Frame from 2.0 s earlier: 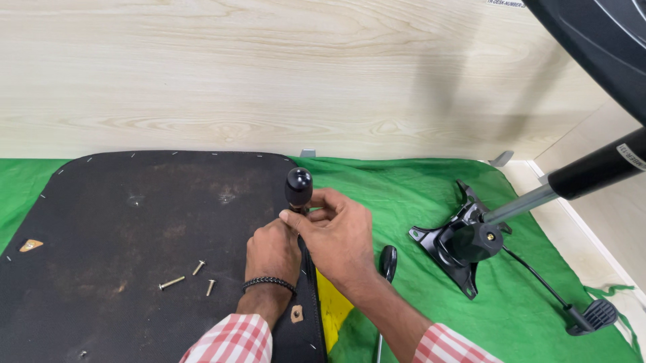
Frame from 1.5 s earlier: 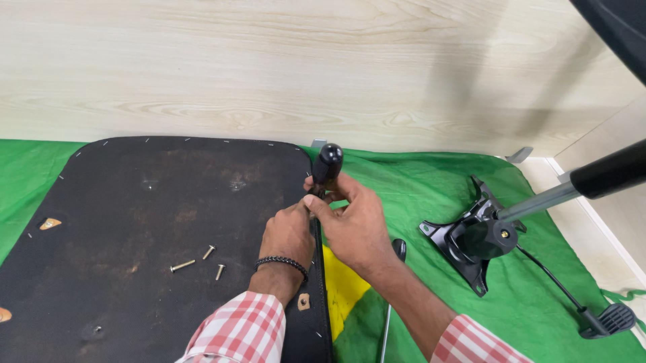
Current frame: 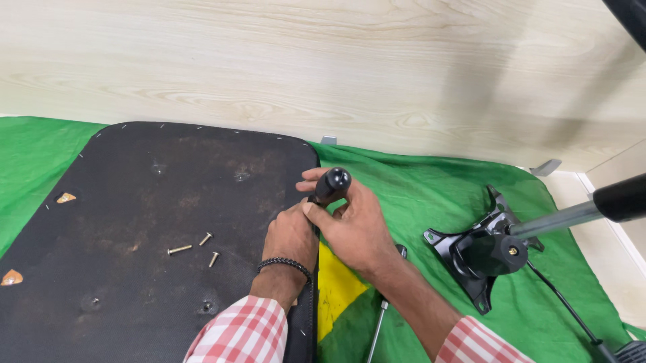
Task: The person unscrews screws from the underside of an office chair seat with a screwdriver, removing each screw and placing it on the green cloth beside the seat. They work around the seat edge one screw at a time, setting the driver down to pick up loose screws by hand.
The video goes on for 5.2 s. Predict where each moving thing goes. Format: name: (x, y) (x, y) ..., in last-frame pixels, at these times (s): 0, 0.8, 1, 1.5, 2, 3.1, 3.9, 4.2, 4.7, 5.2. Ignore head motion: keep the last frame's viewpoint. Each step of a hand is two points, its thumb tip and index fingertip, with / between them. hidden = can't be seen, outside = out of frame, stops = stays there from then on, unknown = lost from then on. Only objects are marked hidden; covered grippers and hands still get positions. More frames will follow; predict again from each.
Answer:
black-handled screwdriver: (328, 191) (317, 185) (313, 182) (312, 179) (312, 182) (327, 176) (330, 172) (325, 177) (323, 176) (324, 171)
left hand: (309, 216)/(312, 213) (308, 218)/(314, 212) (308, 217)/(313, 213) (304, 216)/(310, 209) (308, 207)/(314, 205) (310, 215)/(314, 209) (318, 204)/(321, 205) (313, 210)/(319, 203) stops
right hand: (306, 208)/(305, 179) (310, 214)/(301, 190) (300, 206)/(306, 190) (307, 205)/(308, 177) (298, 207)/(311, 187) (307, 200)/(306, 179) (312, 201)/(314, 182) (310, 208)/(313, 178) (307, 206)/(315, 193) (305, 201)/(308, 179)

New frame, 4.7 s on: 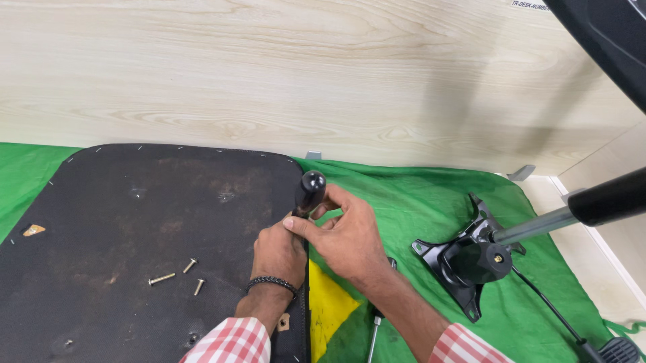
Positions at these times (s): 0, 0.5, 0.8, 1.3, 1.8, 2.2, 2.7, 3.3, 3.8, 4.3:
right hand: (293, 227)/(301, 213) (291, 222)/(293, 200) (292, 217)/(285, 195) (291, 225)/(289, 199) (286, 226)/(289, 195) (281, 228)/(297, 213) (292, 225)/(296, 209) (293, 226)/(302, 212) (295, 221)/(298, 207) (296, 216)/(293, 199)

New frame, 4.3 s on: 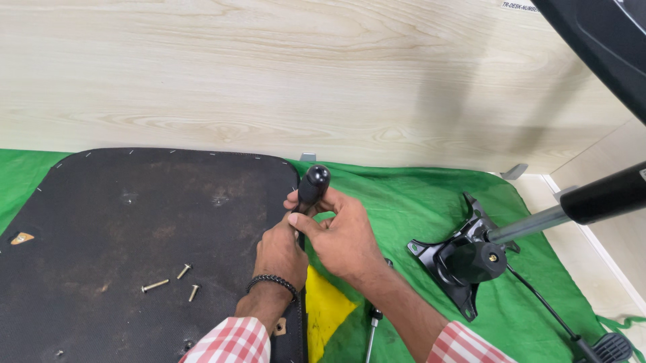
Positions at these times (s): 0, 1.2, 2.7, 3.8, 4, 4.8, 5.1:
black-handled screwdriver: (312, 191) (302, 198) (302, 187) (299, 196) (294, 199) (306, 200) (304, 200)
left hand: (297, 239)/(300, 227) (304, 233)/(302, 227) (297, 226)/(296, 231) (290, 229)/(296, 235) (291, 230)/(295, 231) (294, 230)/(296, 237) (301, 232)/(299, 232)
right hand: (291, 218)/(288, 201) (287, 232)/(289, 200) (291, 219)/(295, 200) (287, 227)/(285, 204) (283, 227)/(288, 215) (281, 223)/(297, 214) (288, 222)/(284, 201)

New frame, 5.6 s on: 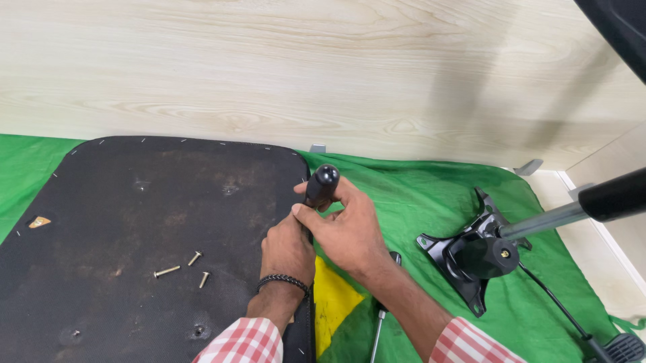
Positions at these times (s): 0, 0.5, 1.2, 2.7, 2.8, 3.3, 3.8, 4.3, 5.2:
black-handled screwdriver: (320, 190) (311, 191) (306, 185) (309, 182) (308, 182) (312, 184) (313, 180) (309, 177) (306, 179)
left hand: (304, 223)/(306, 225) (305, 224)/(309, 217) (298, 225)/(302, 227) (301, 226)/(302, 224) (301, 226)/(302, 226) (300, 227)/(301, 222) (298, 233)/(303, 227) (301, 227)/(303, 218) (295, 234)/(301, 222)
right hand: (296, 209)/(297, 190) (291, 214)/(303, 202) (296, 219)/(303, 206) (303, 209)/(293, 193) (305, 209)/(296, 193) (298, 210)/(304, 193) (304, 212)/(297, 182) (296, 206)/(294, 188) (290, 209)/(288, 173)

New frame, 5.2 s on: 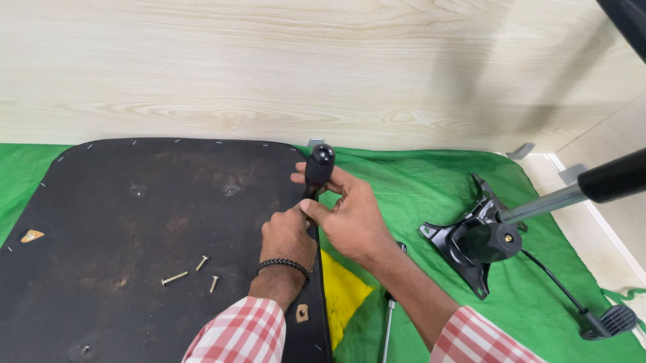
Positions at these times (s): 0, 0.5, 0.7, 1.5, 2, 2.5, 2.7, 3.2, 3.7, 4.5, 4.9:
black-handled screwdriver: (317, 173) (318, 173) (320, 176) (328, 172) (331, 177) (337, 215) (324, 247) (317, 274) (321, 291) (396, 320) (418, 328)
short silver screw: (201, 262) (201, 262) (201, 262) (201, 262) (201, 262) (201, 262) (201, 262) (201, 262) (202, 257) (303, 278) (307, 305)
left hand: (303, 229)/(308, 217) (311, 218)/(310, 215) (311, 214)/(308, 220) (317, 223)/(315, 210) (311, 210)/(314, 213) (278, 260)/(280, 248) (253, 275)/(256, 264) (185, 270)/(176, 254) (207, 262)/(198, 251) (302, 284)/(303, 272) (305, 310)/(305, 298)
right hand: (302, 205)/(298, 168) (304, 200)/(298, 187) (306, 202)/(304, 191) (309, 189)/(312, 183) (307, 195)/(312, 184) (311, 224)/(318, 216) (296, 252)/(302, 242) (307, 269)/(303, 275) (314, 286)/(309, 299) (388, 315)/(384, 318) (405, 323)/(397, 322)

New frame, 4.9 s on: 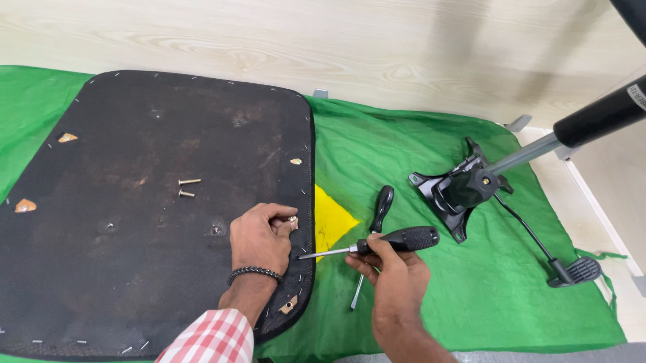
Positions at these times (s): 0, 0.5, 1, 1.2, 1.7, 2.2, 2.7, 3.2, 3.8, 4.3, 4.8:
black-handled screwdriver: (388, 243) (388, 241) (397, 217) (383, 210) (366, 208) (339, 179) (330, 165) (337, 159) (331, 173) (308, 171) (319, 188)
left hand: (291, 225)/(292, 215) (296, 222)/(296, 210) (298, 230)/(300, 216) (299, 229)/(299, 215) (301, 232)/(299, 216) (305, 231)/(299, 218) (312, 225)/(301, 217) (303, 221)/(304, 212) (300, 224)/(302, 212) (300, 222)/(297, 226) (298, 235)/(305, 225)
right hand: (376, 238)/(370, 239) (375, 239)/(373, 237) (376, 217)/(378, 210) (357, 216)/(364, 202) (341, 217)/(347, 203) (320, 200)/(325, 188) (304, 189)/(324, 187) (323, 194)/(318, 168) (302, 198)/(306, 175) (291, 206)/(303, 192) (298, 213)/(284, 178)

